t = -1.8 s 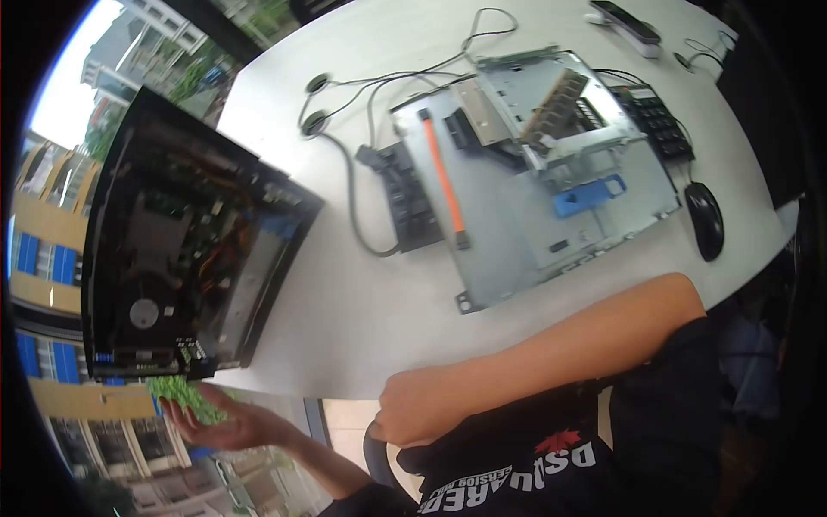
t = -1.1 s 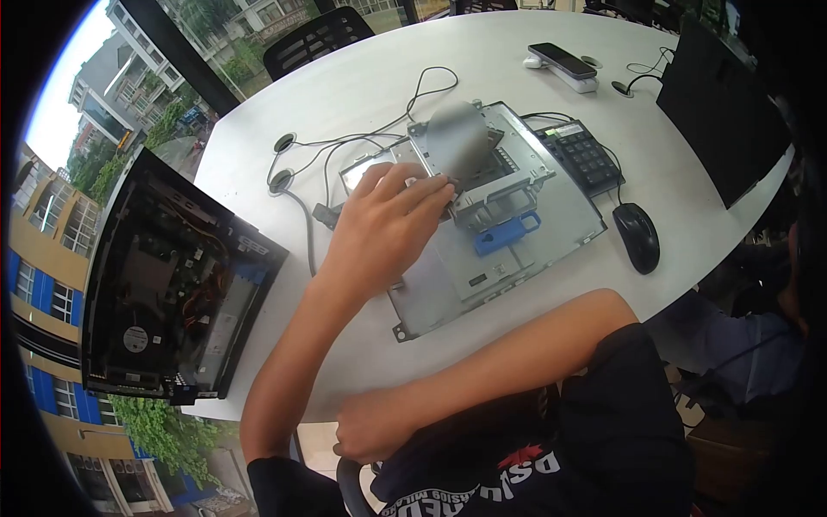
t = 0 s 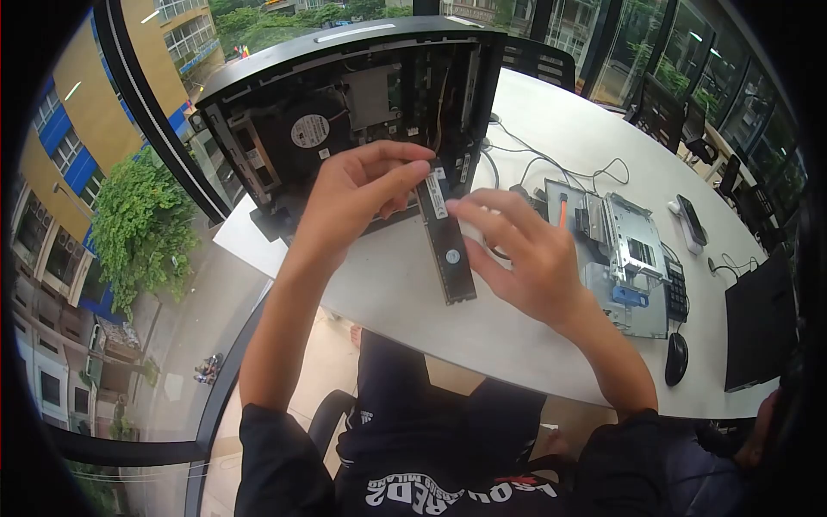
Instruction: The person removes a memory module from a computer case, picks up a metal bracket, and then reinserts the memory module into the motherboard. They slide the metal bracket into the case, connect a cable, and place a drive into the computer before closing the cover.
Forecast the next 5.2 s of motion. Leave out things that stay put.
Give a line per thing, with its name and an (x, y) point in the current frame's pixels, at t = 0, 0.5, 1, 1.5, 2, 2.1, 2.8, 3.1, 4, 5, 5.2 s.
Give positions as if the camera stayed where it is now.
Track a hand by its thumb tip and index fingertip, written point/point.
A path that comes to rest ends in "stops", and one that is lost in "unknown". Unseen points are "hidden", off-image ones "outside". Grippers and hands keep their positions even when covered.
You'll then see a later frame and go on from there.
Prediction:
black RAM memory module: (445, 233) (475, 126) (439, 103) hidden hidden hidden hidden hidden (596, 225) (593, 237) (588, 232)
left hand: (423, 169)/(425, 157) (359, 126)/(358, 104) (369, 19)/(348, 33) (364, 7)/(355, 21) (358, 10)/(353, 17) (359, 10)/(352, 19) (358, 11)/(352, 23) (359, 11)/(354, 24) (342, 22)/(352, 22) (584, 245)/(579, 234) (568, 245)/(566, 244)
right hand: (474, 238)/(461, 209) (469, 147)/(478, 147) (432, 103)/(439, 98) (418, 87)/(425, 83) (408, 81)/(418, 82) (408, 81)/(418, 81) (405, 79)/(415, 77) (407, 79)/(415, 78) (615, 226)/(605, 228) (611, 239)/(623, 237) (608, 232)/(613, 226)

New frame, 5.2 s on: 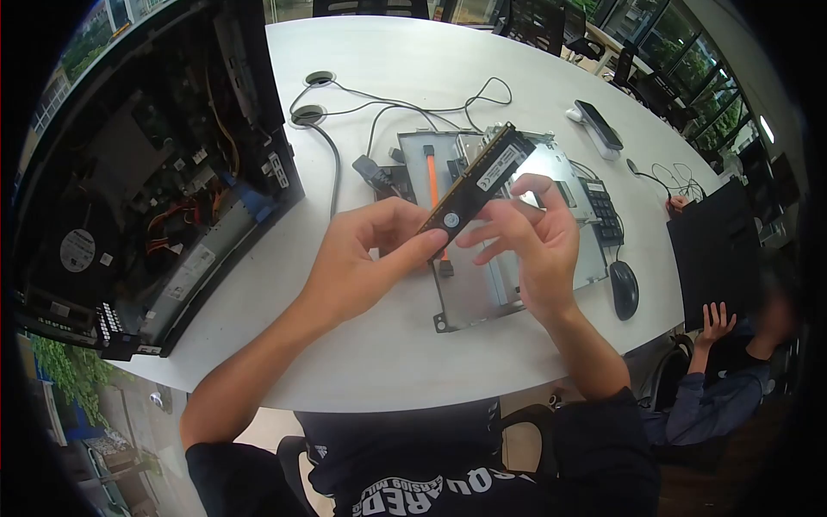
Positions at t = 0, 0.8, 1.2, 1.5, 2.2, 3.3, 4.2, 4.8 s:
black RAM memory module: (473, 187) (455, 213) (453, 209) (451, 210) (417, 221) (425, 247) (430, 225) (412, 200)
left hand: (442, 241)/(441, 233) (405, 203)/(406, 224) (405, 198)/(401, 215) (401, 196)/(398, 218) (379, 185)/(370, 164) (416, 222)/(407, 176) (405, 234)/(400, 150) (376, 183)/(353, 160)
right hand: (500, 204)/(507, 187) (511, 211)/(498, 217) (503, 218)/(490, 211) (497, 220)/(486, 208) (461, 286)/(447, 242) (443, 315)/(437, 261) (448, 294)/(443, 249) (479, 249)/(475, 227)

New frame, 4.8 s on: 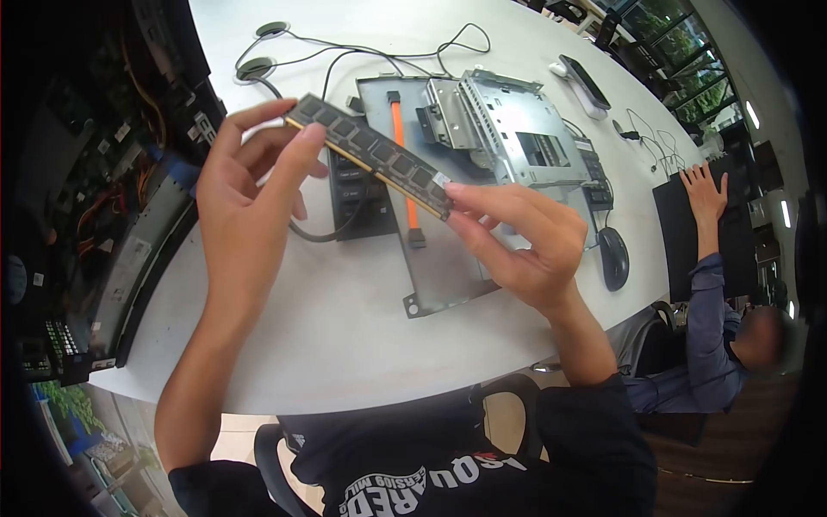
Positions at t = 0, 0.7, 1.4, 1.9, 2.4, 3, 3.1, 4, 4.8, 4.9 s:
black RAM memory module: (371, 155) (370, 157) (391, 167) (399, 168) (414, 187) hidden hidden (402, 203) stops
perforated metal drive bracket with blue latch: (519, 133) (523, 132) (601, 121) (579, 122) (524, 141) (475, 186) (477, 187) (394, 148) (340, 183) (340, 174)
left hand: (321, 135)/(294, 109) (326, 147)/(306, 133) (344, 160)/(325, 134) (345, 159)/(329, 136) (353, 178)/(342, 154) (321, 147)/(328, 126) (347, 151)/(366, 125) (241, 103)/(276, 89) (196, 110)/(278, 53) (190, 106)/(281, 61)
right hand: (460, 216)/(456, 188) (513, 175)/(536, 171) (676, 159)/(645, 167) (669, 150)/(636, 170) (638, 147)/(590, 179) (594, 132)/(569, 201) (588, 128)/(570, 198) (560, 186)/(503, 159) (433, 312)/(493, 295) (428, 309)/(464, 290)

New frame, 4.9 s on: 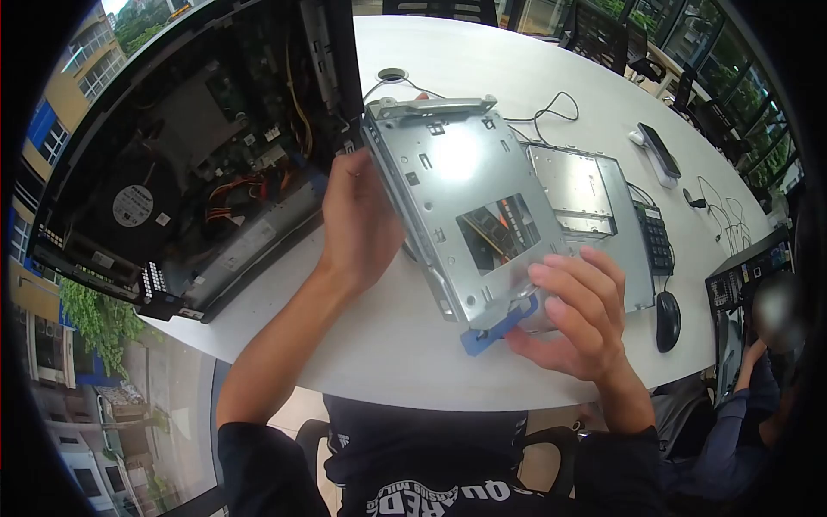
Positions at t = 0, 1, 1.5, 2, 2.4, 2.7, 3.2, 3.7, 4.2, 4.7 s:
perforated metal drive bracket with blue latch: (465, 213) (459, 218) (502, 232) (581, 179) (528, 252) (575, 196) (538, 219) (535, 242) (524, 233) (536, 186)
left hand: (364, 138)/(424, 118) (422, 160)/(442, 154) (458, 178)/(465, 168) (477, 215)/(481, 156) (474, 236)/(496, 181) (461, 231)/(463, 181) (471, 195)/(475, 205) (503, 258)/(517, 281) (518, 255)/(541, 275) (436, 162)/(513, 201)
right hand: (508, 323)/(539, 302) (536, 298)/(588, 211) (557, 270)/(530, 237) (571, 283)/(577, 234) (572, 255)/(596, 238) (566, 273)/(579, 225) (603, 246)/(570, 222) (613, 267)/(578, 216) (588, 243)/(554, 203) (610, 210)/(591, 188)

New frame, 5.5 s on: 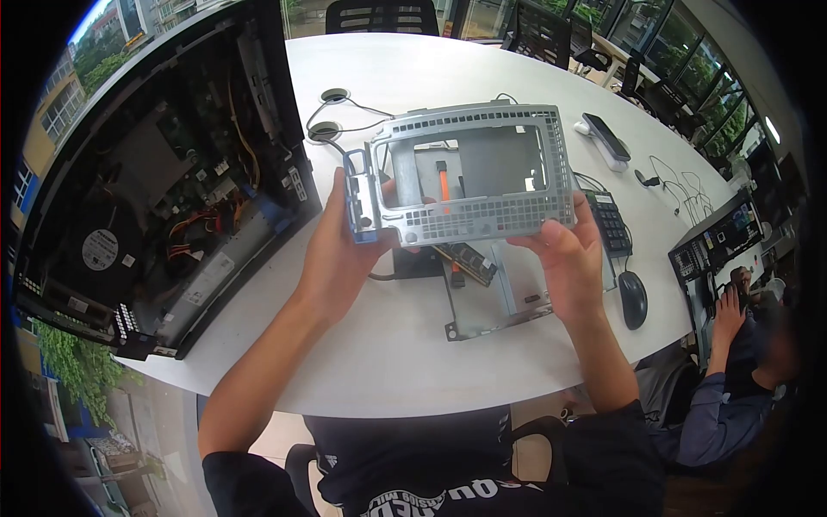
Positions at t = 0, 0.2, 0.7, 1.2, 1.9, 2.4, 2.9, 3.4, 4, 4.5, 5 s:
perforated metal drive bracket with blue latch: (465, 176) (457, 180) (440, 212) (456, 213) (453, 227) (444, 214) (431, 226) (457, 211) (449, 166) (457, 168) (406, 237)
left hand: (335, 167)/(397, 174) (327, 160)/(395, 178) (315, 147)/(375, 165) (335, 157)/(399, 172) (347, 172)/(409, 181) (298, 149)/(393, 183) (292, 162)/(389, 176) (332, 163)/(386, 160) (319, 148)/(367, 140) (308, 151)/(360, 141) (302, 147)/(358, 135)
right hand: (547, 223)/(544, 192) (533, 238)/(537, 198) (535, 234)/(518, 231) (561, 207)/(516, 214) (554, 195)/(507, 213) (564, 227)/(519, 230) (551, 274)/(533, 239) (571, 231)/(559, 215) (532, 229)/(551, 161) (517, 249)/(548, 188) (501, 264)/(494, 240)

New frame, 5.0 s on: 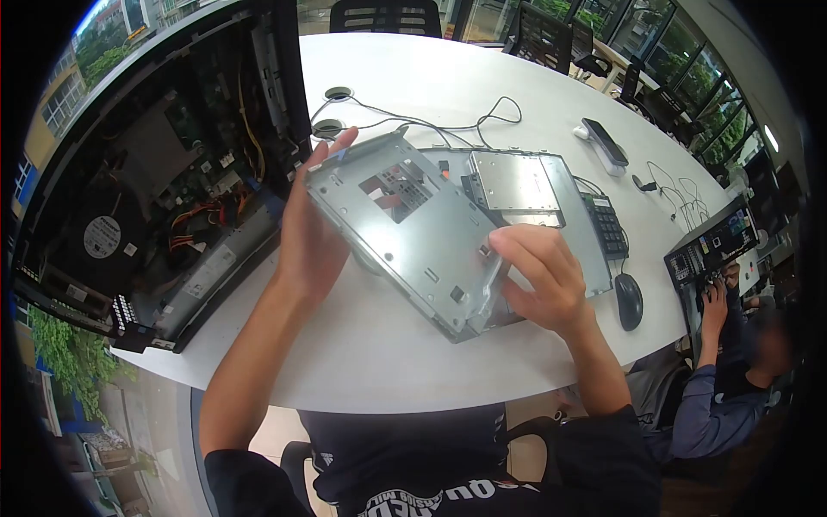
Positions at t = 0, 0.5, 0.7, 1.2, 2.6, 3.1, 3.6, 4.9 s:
black RAM memory module: (471, 267) (471, 267) (449, 250) (446, 259) (281, 326) (192, 439) (208, 242) hidden
perforated metal drive bracket with blue latch: (411, 233) (508, 157) (520, 164) (516, 175) (523, 186) stops
left hand: (314, 140)/(366, 132) (415, 233)/(415, 195) (418, 255)/(433, 217) (420, 249)/(428, 234) (277, 214)/(289, 216) (198, 200)/(193, 173) (94, 43)/(91, 55) (117, 57)/(127, 67)
right hand: (502, 262)/(497, 238) (560, 219)/(558, 181) (564, 217)/(562, 181) (565, 227)/(562, 193) (361, 273)/(342, 266) (292, 282)/(280, 252) (249, 210)/(263, 167) (203, 114)/(220, 112)

